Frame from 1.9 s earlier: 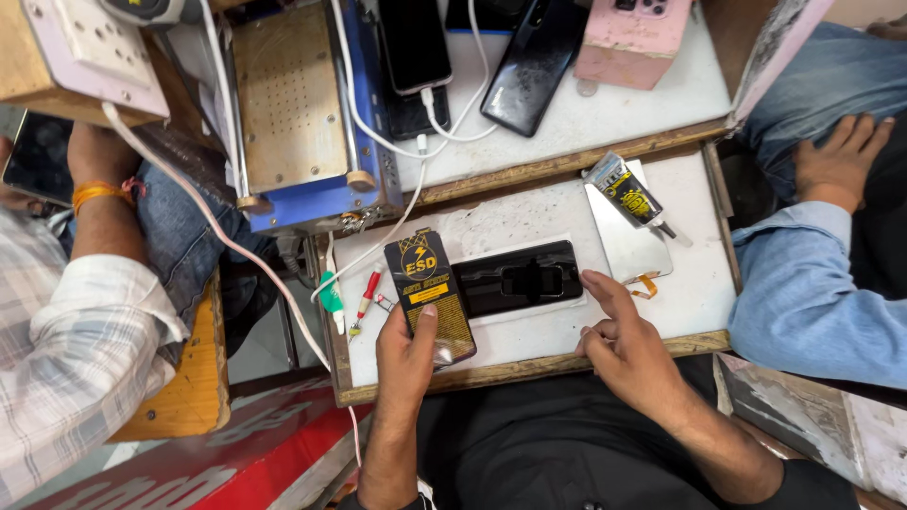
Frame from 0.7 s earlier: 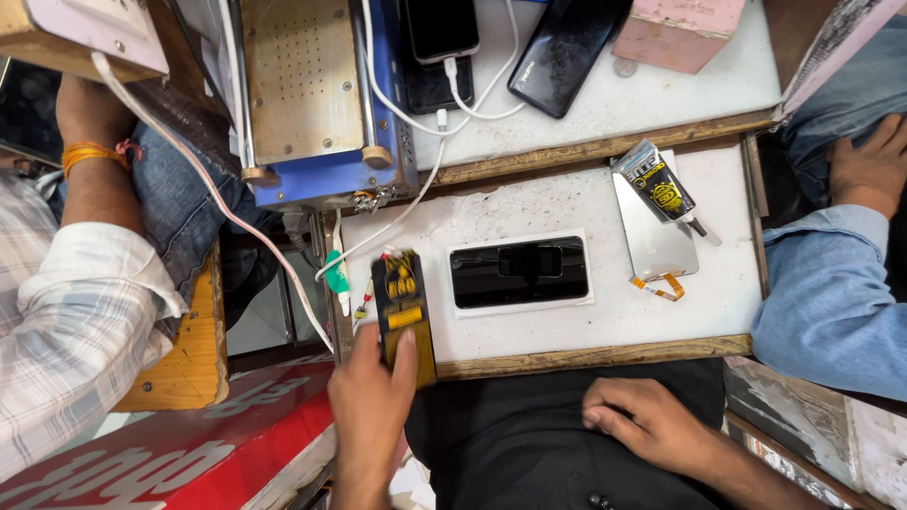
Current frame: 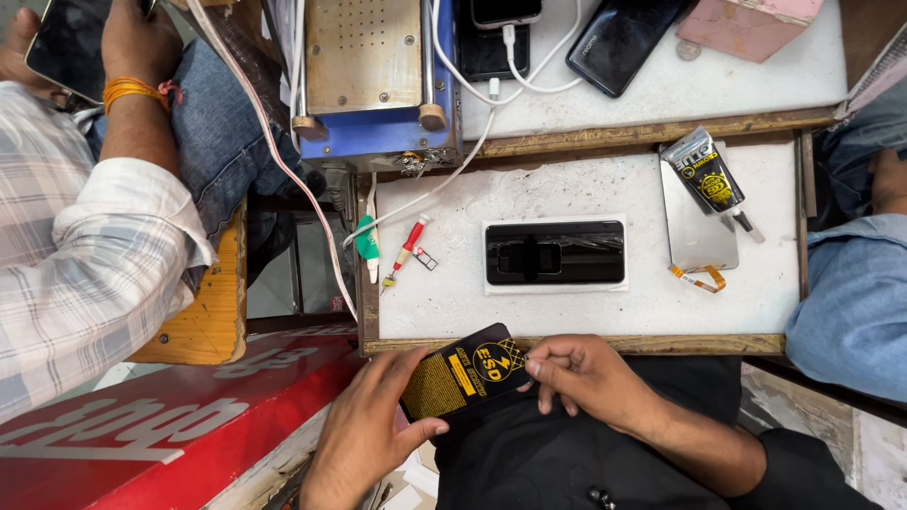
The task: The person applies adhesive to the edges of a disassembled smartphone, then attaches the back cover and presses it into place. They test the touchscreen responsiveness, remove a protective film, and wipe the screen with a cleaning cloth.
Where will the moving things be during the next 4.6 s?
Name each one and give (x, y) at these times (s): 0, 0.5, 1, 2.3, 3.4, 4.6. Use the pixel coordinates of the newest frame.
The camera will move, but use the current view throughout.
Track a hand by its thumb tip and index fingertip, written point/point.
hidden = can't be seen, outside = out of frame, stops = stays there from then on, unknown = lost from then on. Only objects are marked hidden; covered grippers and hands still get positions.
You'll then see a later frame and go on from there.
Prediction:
black and yellow ESD backing film: (462, 374) (456, 370) (406, 366) (370, 320) stops
clear glass screen protector: (462, 374) (453, 370) (276, 392) (580, 243) (583, 245) (571, 246)
left hand: (442, 426)/(415, 343) (439, 423)/(411, 345) (356, 425)/(344, 344) (526, 280)/(533, 215) (526, 282)/(535, 216) (510, 283)/(512, 214)
right hand: (535, 365)/(525, 376) (507, 367)/(496, 377) (472, 362)/(468, 375) (649, 281)/(648, 217) (639, 287)/(637, 203) (632, 283)/(627, 214)

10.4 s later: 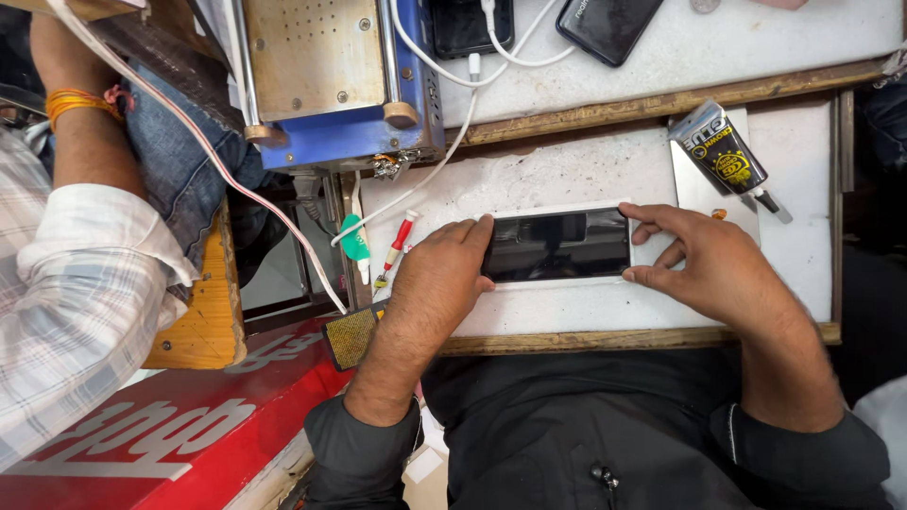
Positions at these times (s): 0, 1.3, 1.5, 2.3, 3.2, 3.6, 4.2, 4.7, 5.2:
left hand: (490, 291)/(483, 220) (478, 298)/(468, 213) (472, 296)/(457, 229) (494, 293)/(479, 226) (492, 287)/(484, 255) (493, 285)/(490, 278) (496, 277)/(478, 222) (488, 224)/(476, 225) (465, 263)/(491, 230)
right hand: (623, 280)/(622, 210) (623, 282)/(620, 208) (623, 285)/(621, 205) (616, 283)/(620, 212) (619, 228)/(620, 214) (618, 227)/(619, 211) (616, 293)/(616, 208) (610, 289)/(617, 213) (612, 286)/(620, 204)

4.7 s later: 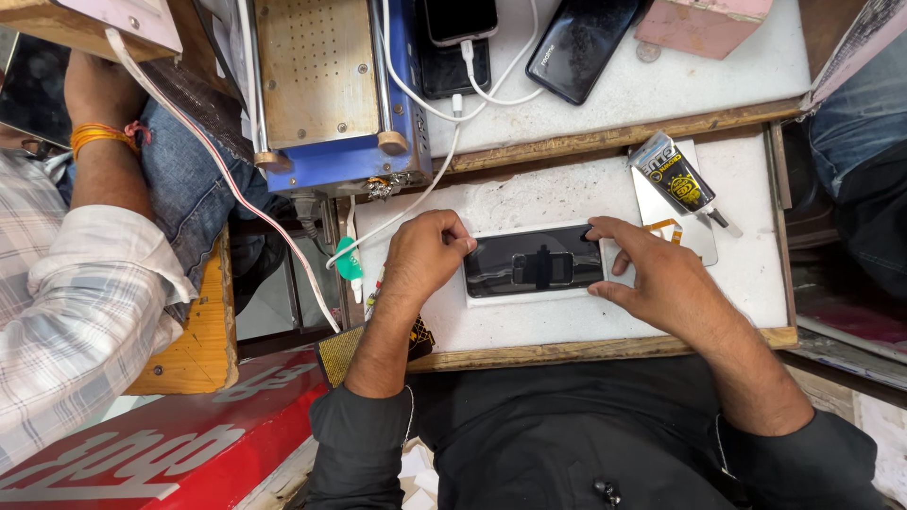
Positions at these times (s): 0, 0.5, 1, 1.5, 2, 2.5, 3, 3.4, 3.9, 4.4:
left hand: (473, 243)/(462, 245) (453, 279)/(475, 247) (489, 261)/(515, 239) (490, 250)/(477, 241) (499, 248)/(472, 262) (524, 244)/(498, 252) (493, 261)/(465, 279) (514, 255)/(489, 268) (511, 260)/(499, 251) (484, 326)/(500, 278)

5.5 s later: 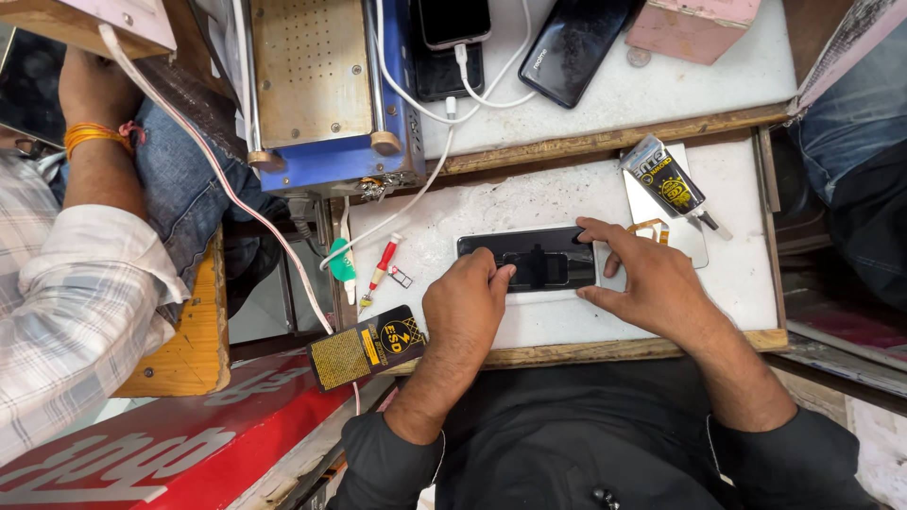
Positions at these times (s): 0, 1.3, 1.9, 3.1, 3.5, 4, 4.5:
left hand: (514, 268)/(487, 278) (537, 281)/(530, 268) (517, 276)/(492, 285) (524, 270)/(502, 270) (509, 271)/(503, 222) (511, 265)/(497, 241) (542, 298)/(529, 270)
right hand: (582, 300)/(580, 226) (584, 299)/(580, 224) (580, 298)/(583, 224) (582, 297)/(583, 221) (583, 297)/(583, 226) (599, 263)/(611, 206) (553, 282)/(543, 261)

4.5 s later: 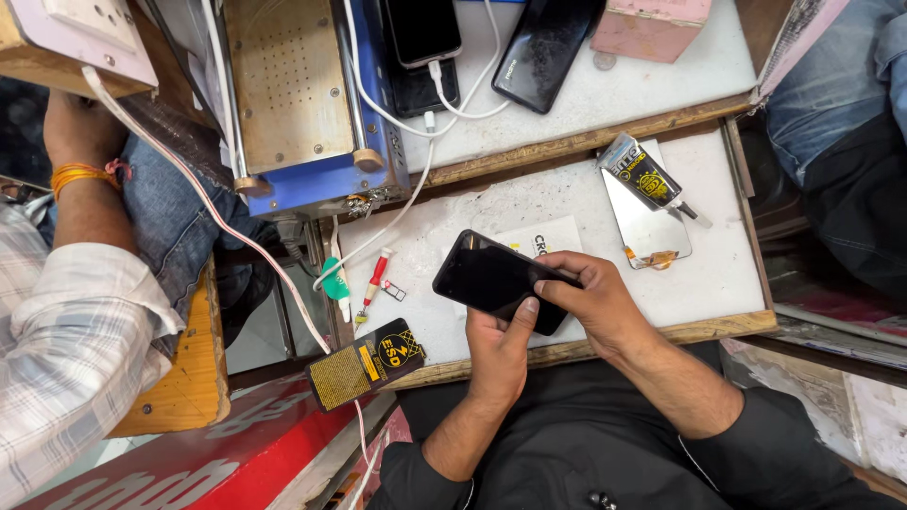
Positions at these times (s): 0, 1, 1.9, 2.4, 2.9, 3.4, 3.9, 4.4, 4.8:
clear glass screen protector: (503, 282) (507, 290) (499, 286) (508, 288) (490, 291) (523, 299) (519, 271) (539, 253) (534, 269)
black smartphone: (503, 282) (507, 290) (499, 286) (508, 288) (490, 291) (523, 299) (519, 271) (539, 253) (534, 269)
left hand: (533, 303)/(518, 277) (540, 305)/(531, 288) (540, 309)/(528, 288) (543, 313)/(530, 284) (527, 306)/(513, 274) (543, 327)/(524, 269) (533, 307)/(510, 249) (542, 363)/(533, 332) (524, 313)/(503, 274)
right hand: (543, 286)/(531, 267) (546, 284)/(539, 273) (549, 285)/(538, 276) (559, 256)/(546, 282) (565, 299)/(542, 275) (576, 278)/(538, 278) (574, 268)/(524, 276) (587, 266)/(520, 267) (587, 270)/(533, 268)

